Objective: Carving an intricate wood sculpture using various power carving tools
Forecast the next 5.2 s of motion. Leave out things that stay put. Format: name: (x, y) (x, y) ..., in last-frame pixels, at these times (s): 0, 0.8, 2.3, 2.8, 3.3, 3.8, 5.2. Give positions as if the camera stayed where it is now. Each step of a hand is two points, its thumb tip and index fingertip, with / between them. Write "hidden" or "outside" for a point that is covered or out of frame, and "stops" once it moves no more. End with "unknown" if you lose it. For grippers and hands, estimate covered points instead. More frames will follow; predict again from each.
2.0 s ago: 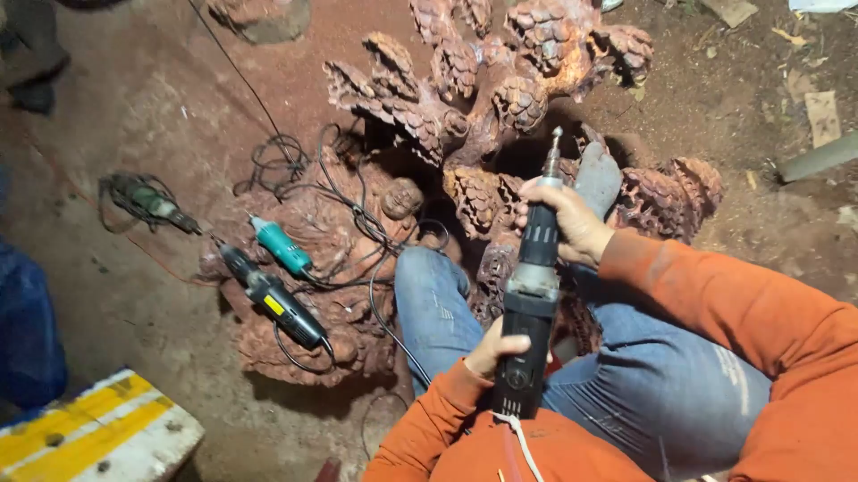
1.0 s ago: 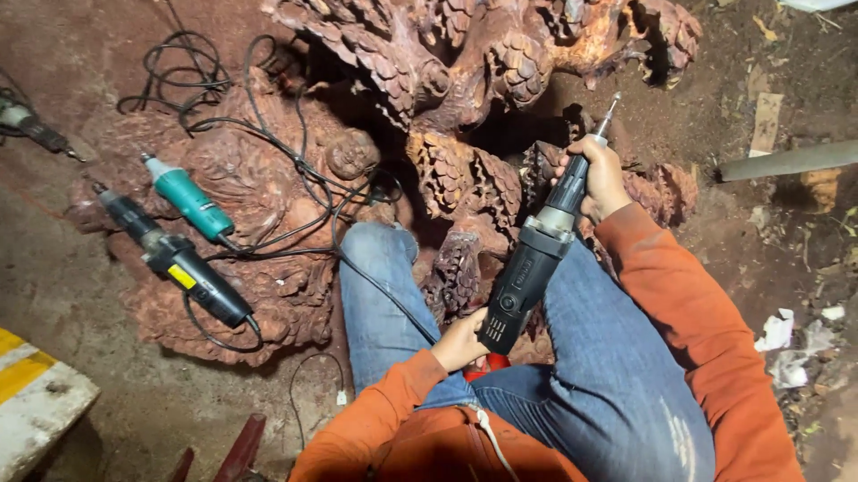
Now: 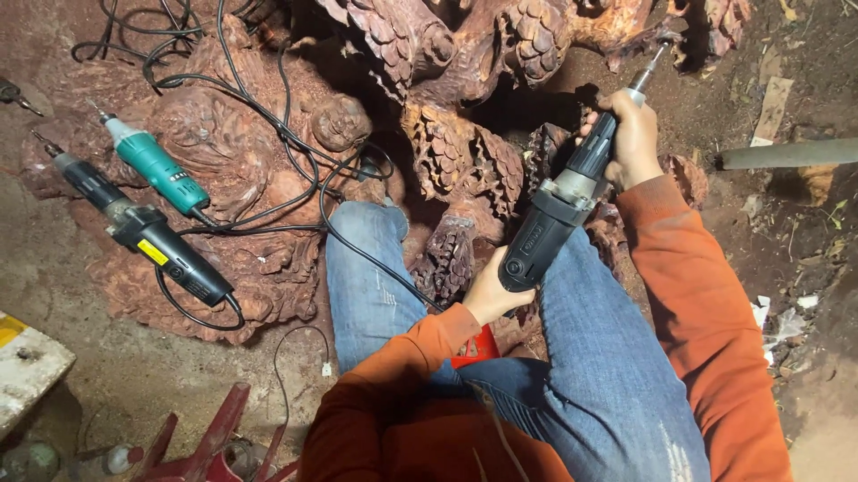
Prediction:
large black and gray die grinder: (566, 198) (566, 194) (534, 177) (530, 185) (535, 179) (528, 171) (533, 184)
left hand: (539, 291)/(524, 249) (533, 285)/(519, 245) (493, 258)/(478, 213) (489, 262)/(473, 216) (496, 262)/(479, 217) (481, 243)/(468, 202) (490, 264)/(473, 220)
right hand: (605, 101)/(613, 101) (606, 95)/(609, 91) (597, 88)/(599, 91) (593, 101)/(593, 105) (594, 88)/(595, 93) (600, 85)/(597, 88) (595, 99)/(601, 89)

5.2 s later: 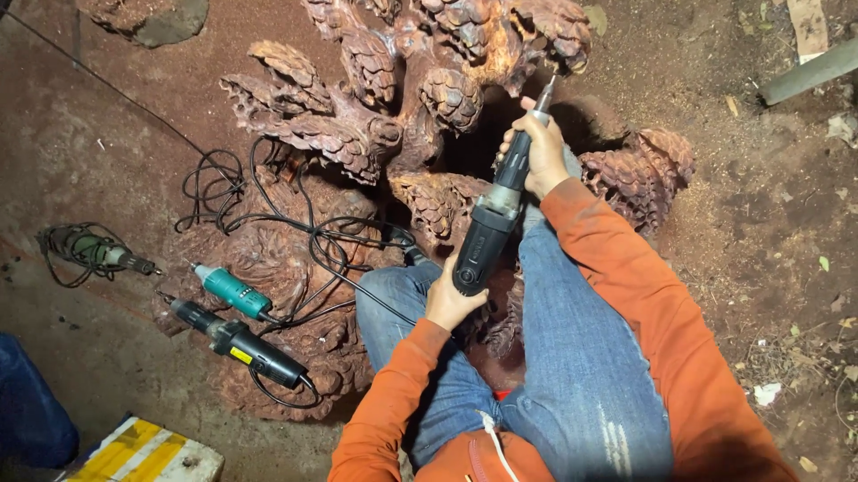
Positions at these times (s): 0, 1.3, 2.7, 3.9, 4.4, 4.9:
large black and gray die grinder: (499, 208) (506, 207) (495, 205) (498, 202) (508, 223) (510, 217)
left hand: (489, 288)/(466, 254) (504, 289)/(481, 256) (487, 284)/(464, 250) (491, 283)/(465, 249) (502, 304)/(475, 274) (513, 295)/(486, 264)
right hand: (514, 121)/(524, 108) (515, 119)/(522, 116) (510, 120)/(511, 125) (517, 115)/(513, 112) (520, 143)/(513, 120) (520, 127)/(518, 111)

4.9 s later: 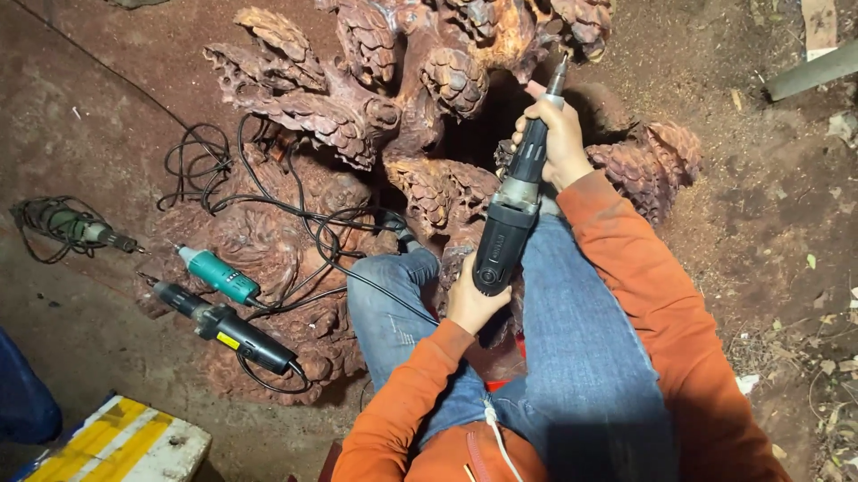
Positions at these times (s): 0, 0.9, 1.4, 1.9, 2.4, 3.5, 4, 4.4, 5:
large black and gray die grinder: (515, 205) (528, 190) (505, 203) (506, 197) (507, 198) (516, 203) (513, 200) (506, 198) (506, 196)
left hand: (514, 285)/(487, 251) (479, 271)/(466, 232) (490, 284)/(463, 248) (495, 279)/(471, 249) (493, 278)/(469, 244) (486, 281)/(468, 249) (499, 286)/(476, 256) (488, 276)/(465, 243) (485, 282)/(463, 249)
right hand: (530, 110)/(528, 91) (584, 104)/(571, 79) (530, 117)/(521, 90) (527, 107)/(521, 87) (531, 107)/(524, 90) (555, 121)/(548, 91) (537, 115)/(531, 86) (539, 108)/(530, 90) (539, 103)/(525, 102)

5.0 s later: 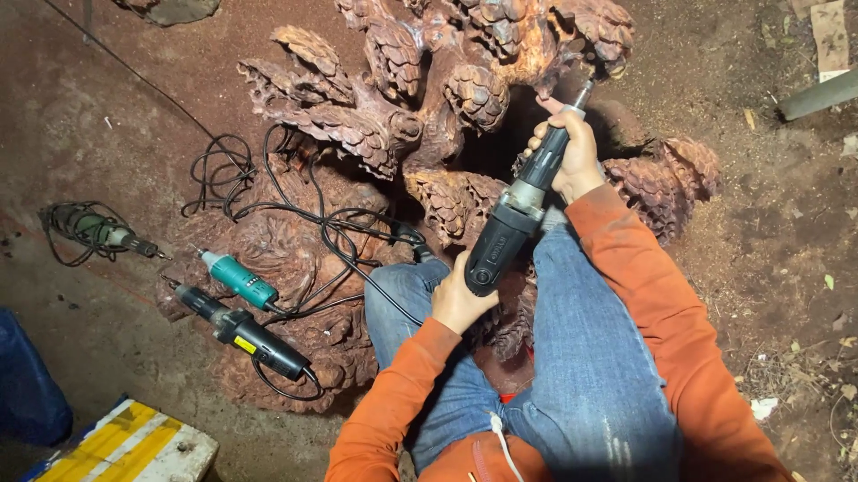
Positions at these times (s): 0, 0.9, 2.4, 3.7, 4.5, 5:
large black and gray die grinder: (520, 206) (520, 231) (525, 175) (527, 234) (536, 228) (535, 226)
left hand: (497, 291)/(475, 257) (500, 339)/(473, 292) (496, 321)/(444, 271) (527, 330)/(492, 274) (529, 329)/(499, 277) (531, 325)/(500, 272)
right hand: (555, 116)/(541, 114) (545, 134)/(540, 135) (558, 84)/(548, 95) (543, 135)/(544, 143) (554, 129)/(553, 140) (556, 127)/(555, 136)

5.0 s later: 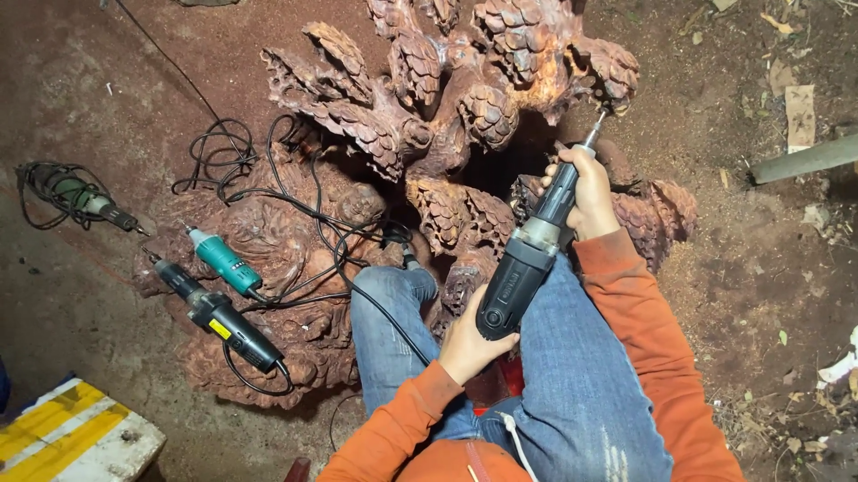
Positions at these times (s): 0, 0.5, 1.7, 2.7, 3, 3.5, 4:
large black and gray die grinder: (535, 242) (532, 239) (532, 239) (524, 223) (523, 222) (521, 234) (515, 234)
left hand: (522, 338)/(495, 284) (521, 331)/(494, 278) (524, 330)/(497, 278) (513, 323)/(480, 267) (511, 324)/(478, 266) (510, 327)/(479, 273) (519, 326)/(485, 273)
right hand: (564, 151)/(562, 161) (558, 148)/(558, 156) (554, 152)/(557, 158) (553, 126)/(550, 138) (554, 126)/(551, 138) (549, 139)/(548, 148) (532, 142)/(535, 149)

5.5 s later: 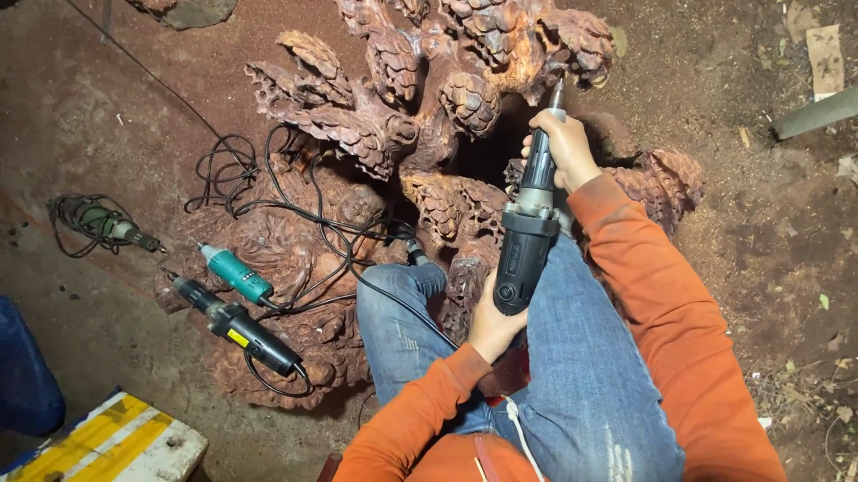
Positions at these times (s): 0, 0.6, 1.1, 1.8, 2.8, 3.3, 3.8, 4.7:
large black and gray die grinder: (532, 214) (534, 216) (541, 212) (544, 216) (541, 219) (545, 213) (547, 214) (528, 240)
left hand: (542, 298)/(509, 257) (545, 301)/(511, 261) (563, 297)/(525, 262) (562, 303)/(531, 268) (553, 308)/(526, 269) (560, 303)/(526, 263) (561, 304)/(530, 263) (550, 337)/(524, 297)
right hand: (533, 120)/(538, 126) (533, 120)/(537, 126) (533, 120)/(537, 123) (532, 128)/(534, 130) (537, 132)/(543, 130) (536, 123)/(543, 115) (539, 124)/(541, 122) (509, 147)/(509, 144)

